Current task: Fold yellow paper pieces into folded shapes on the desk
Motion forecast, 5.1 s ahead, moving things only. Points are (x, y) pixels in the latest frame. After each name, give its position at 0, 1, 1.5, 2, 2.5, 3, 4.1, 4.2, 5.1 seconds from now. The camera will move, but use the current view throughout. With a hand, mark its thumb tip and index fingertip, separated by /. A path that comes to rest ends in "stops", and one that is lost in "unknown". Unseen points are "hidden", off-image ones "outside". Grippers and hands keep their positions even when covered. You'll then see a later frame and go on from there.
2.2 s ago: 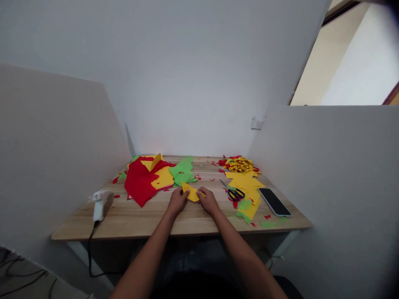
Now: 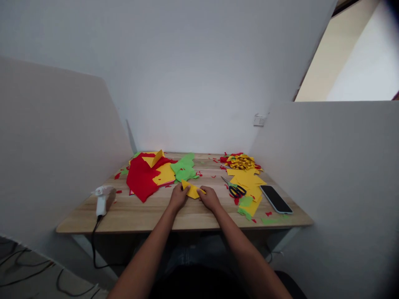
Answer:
folded yellow paper: (192, 190) (190, 188) (191, 189) (191, 187) (192, 187) (194, 185) (197, 180) (197, 181) (192, 182)
left hand: (190, 186)/(189, 186) (188, 183)/(186, 183) (188, 184)/(187, 183) (187, 183)/(188, 183) (184, 181)/(185, 184) (183, 183)/(182, 176) (189, 184)/(185, 185) (189, 185)/(186, 187) unknown
right hand: (198, 190)/(199, 196) (197, 190)/(198, 196) (197, 189)/(198, 196) (199, 188)/(200, 196) (201, 186)/(201, 190) (203, 184)/(204, 189) (204, 184)/(204, 183) (200, 186)/(201, 186) (198, 189)/(197, 191)

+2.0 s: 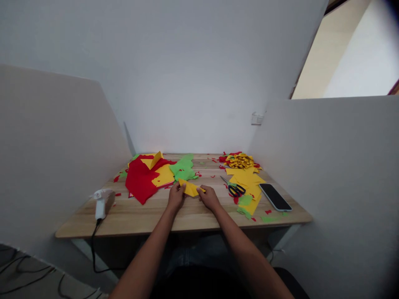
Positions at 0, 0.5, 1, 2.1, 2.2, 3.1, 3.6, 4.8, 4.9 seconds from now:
folded yellow paper: (191, 189) (192, 188) (193, 186) (196, 181) (196, 181) (192, 183) (195, 186) (193, 193) (193, 193)
left hand: (187, 184)/(187, 184) (184, 182)/(184, 185) (182, 184)/(182, 177) (188, 185)/(185, 187) (189, 186)/(185, 188) unknown
right hand: (198, 189)/(200, 196) (201, 187)/(201, 190) (202, 185)/(204, 189) (203, 185)/(203, 184) (200, 187)/(201, 186) (198, 189)/(197, 191) (197, 189)/(198, 194) stops

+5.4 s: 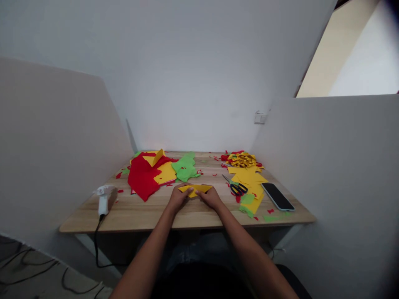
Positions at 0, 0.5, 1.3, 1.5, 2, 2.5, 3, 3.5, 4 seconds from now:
right hand: (197, 192)/(197, 194) (199, 188)/(199, 194) (203, 183)/(203, 192) (205, 182)/(206, 191) (214, 178)/(209, 182) (199, 189)/(200, 193) (198, 190)/(201, 195) (201, 188)/(200, 191) (201, 186)/(203, 194)

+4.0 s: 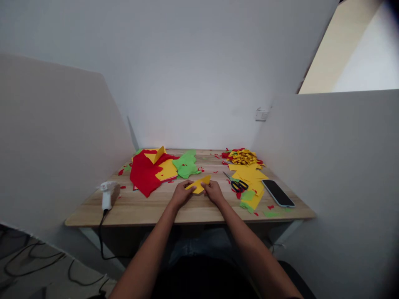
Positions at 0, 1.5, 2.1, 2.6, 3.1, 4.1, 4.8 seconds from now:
folded yellow paper: (199, 185) (201, 179) (200, 177) (198, 177) (199, 179) (200, 181) (193, 179)
right hand: (201, 183)/(204, 190) (201, 183)/(205, 191) (203, 180)/(202, 191) (200, 183)/(203, 190) (208, 177)/(206, 187) (199, 186)/(202, 192) (200, 187)/(206, 190)

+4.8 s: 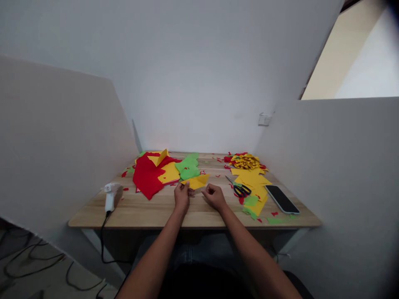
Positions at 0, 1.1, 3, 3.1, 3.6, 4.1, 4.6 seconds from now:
folded yellow paper: (196, 182) (199, 189) (200, 192) (199, 191) (200, 194) (202, 202) (202, 199)
left hand: (191, 181)/(188, 183) (196, 184)/(198, 182) (199, 185)/(199, 189) (196, 184)/(196, 188) (201, 188)/(200, 189) (203, 190)/(202, 196) (204, 190)/(201, 193)
right hand: (203, 191)/(208, 194) (198, 196)/(198, 190) (203, 187)/(204, 191) (202, 188)/(203, 192) (201, 189)/(202, 194) (201, 190)/(204, 194) (204, 187)/(206, 192)

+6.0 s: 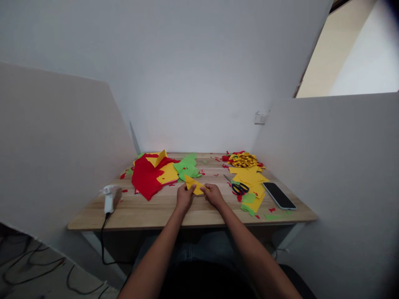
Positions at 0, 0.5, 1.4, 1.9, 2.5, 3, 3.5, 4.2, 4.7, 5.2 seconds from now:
folded yellow paper: (195, 186) (195, 186) (196, 188) (197, 195) (198, 199) (200, 192) (196, 190) (194, 184) (196, 189) (197, 189)
right hand: (201, 187)/(205, 195) (199, 188)/(203, 195) (199, 190)/(202, 196) (200, 189)/(200, 193) (197, 192)/(197, 196) (201, 187)/(202, 189) (200, 192)/(195, 191) stops

